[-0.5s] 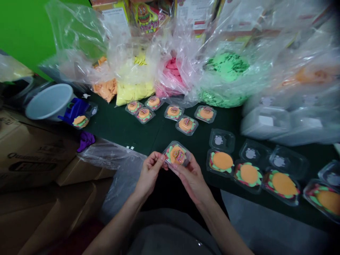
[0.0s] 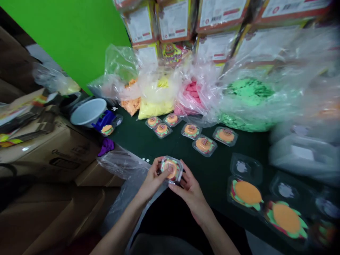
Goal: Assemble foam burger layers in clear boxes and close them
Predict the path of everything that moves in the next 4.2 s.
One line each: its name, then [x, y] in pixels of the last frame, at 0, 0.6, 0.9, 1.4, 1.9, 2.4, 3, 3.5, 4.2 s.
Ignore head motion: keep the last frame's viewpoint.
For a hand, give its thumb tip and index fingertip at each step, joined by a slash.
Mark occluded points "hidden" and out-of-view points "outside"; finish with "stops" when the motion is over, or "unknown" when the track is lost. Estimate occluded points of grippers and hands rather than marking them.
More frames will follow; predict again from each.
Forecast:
clear box with foam burger: [171, 169] [137, 124] stops
clear box with foam burger: [107, 130] [107, 130] [108, 130] [124, 130] [147, 157] [193, 183] [212, 193] [209, 208] [210, 199]
left hand: [170, 166]/[167, 159] [125, 119]/[126, 115] [118, 117]/[120, 115] [118, 119]/[116, 118] [135, 140]/[132, 141] [186, 147]/[185, 148] [207, 230]/[227, 219] [201, 194]/[193, 205] [195, 194]/[191, 210]
right hand: [171, 181]/[179, 160] [176, 177]/[173, 170] [175, 178]/[171, 172] [163, 174]/[160, 170] [165, 172]/[164, 166] [213, 178]/[195, 174] [224, 195]/[211, 185] [215, 211]/[209, 192] [217, 202]/[210, 189]

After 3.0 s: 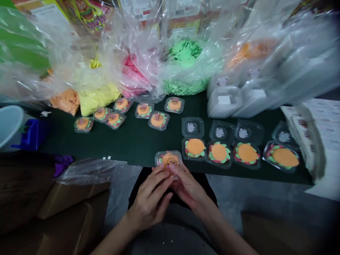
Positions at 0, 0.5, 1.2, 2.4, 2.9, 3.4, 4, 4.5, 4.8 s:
clear box with foam burger: [169, 162] [170, 175] [170, 167] [169, 176] [172, 171] [166, 175] [169, 169] [161, 161] [159, 163]
left hand: [167, 195]/[175, 180] [158, 168]/[155, 180] [154, 171]/[155, 185] [160, 164]/[154, 175] [159, 168]/[155, 181] [162, 160]/[153, 170] [156, 168]/[154, 180] [155, 149]/[152, 156] [154, 152]/[154, 154]
right hand: [173, 161]/[166, 156] [168, 177]/[166, 163] [168, 170]/[165, 161] [164, 171]/[165, 163] [171, 165]/[173, 162] [165, 159]/[168, 162] [171, 156]/[176, 160] [162, 148]/[166, 148] [157, 153]/[160, 152]

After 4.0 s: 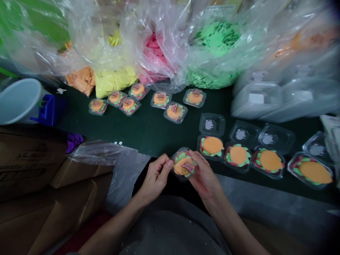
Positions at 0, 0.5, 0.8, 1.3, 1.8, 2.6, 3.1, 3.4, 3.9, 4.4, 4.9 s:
clear box with foam burger: [184, 164] [177, 155] [173, 156] [173, 158] [171, 157] [170, 153] [172, 146] [173, 149] [167, 146] [167, 149] [167, 143]
left hand: [171, 161]/[167, 172] [173, 141]/[167, 148] [171, 145]/[168, 146] [175, 147]/[172, 149] [171, 146]/[169, 146] [169, 142]/[167, 143] [163, 147]/[162, 146] [164, 153]/[163, 152] [165, 139]/[162, 139] [162, 143]/[162, 143] [163, 134]/[161, 135]
right hand: [190, 151]/[193, 156] [181, 142]/[183, 142] [174, 146]/[176, 146] [172, 150]/[175, 151] [170, 147]/[173, 147] [167, 143]/[169, 143] [168, 157]/[169, 140] [169, 157]/[168, 143] [166, 141]/[165, 140] [165, 144]/[167, 145] [162, 135]/[164, 134]

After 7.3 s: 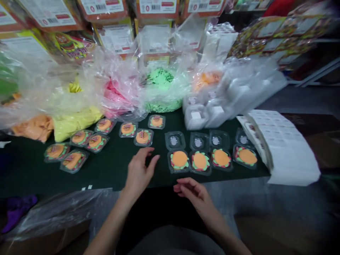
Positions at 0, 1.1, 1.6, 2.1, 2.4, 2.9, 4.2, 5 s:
clear box with foam burger: [179, 160] [171, 169] [166, 171] [167, 170] [165, 170] [165, 171] [157, 192] [168, 205]
left hand: [154, 156]/[153, 149] [171, 180]/[180, 173] [167, 193]/[174, 186] [164, 182]/[171, 177] [165, 183]/[173, 177] [165, 189]/[172, 185] [157, 201]/[156, 193] [157, 196]/[151, 210]
right hand: [182, 185]/[179, 183] [176, 179]/[169, 186] [174, 181]/[166, 185] [182, 187]/[178, 169] [178, 192]/[172, 171] [183, 187]/[178, 173] [161, 199]/[161, 189] [161, 206]/[158, 189]

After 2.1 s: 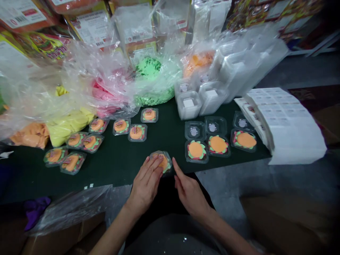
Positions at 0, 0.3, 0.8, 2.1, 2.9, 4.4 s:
clear box with foam burger: [161, 162] [161, 163] [160, 164] [154, 184] [163, 196] [158, 195]
left hand: [158, 174]/[165, 169] [159, 175]/[166, 169] [161, 180]/[167, 176] [152, 193]/[153, 185] [150, 188]/[146, 201] [148, 183]/[143, 194]
right hand: [177, 177]/[173, 160] [175, 182]/[168, 163] [179, 177]/[174, 163] [156, 191]/[157, 181] [155, 198]/[153, 181] [161, 184]/[167, 183]

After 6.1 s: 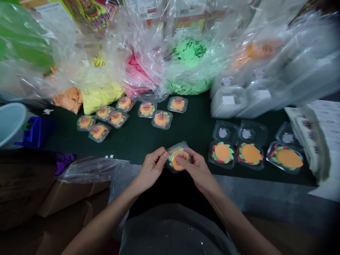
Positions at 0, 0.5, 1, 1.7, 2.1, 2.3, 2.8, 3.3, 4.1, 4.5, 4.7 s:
clear box with foam burger: [180, 158] [178, 155] [179, 155] [177, 157] [173, 149] [172, 158] [172, 157] [171, 158] [168, 152] [168, 153] [169, 155]
left hand: [168, 153]/[163, 165] [171, 143]/[166, 154] [169, 153]/[164, 163] [167, 149]/[164, 160] [162, 156]/[166, 165] [162, 156]/[159, 147] [167, 148]/[165, 151] [173, 149]/[173, 150] [169, 142]/[167, 144] [168, 143]/[167, 143] [171, 144]/[170, 146]
right hand: [174, 157]/[174, 153] [176, 152]/[173, 146] [179, 152]/[175, 147] [177, 153]/[177, 145] [173, 151]/[178, 137] [171, 165]/[170, 139] [179, 153]/[178, 150] [176, 150]/[178, 151] [174, 147]/[175, 146] [174, 149]/[175, 148] [170, 144]/[173, 145]

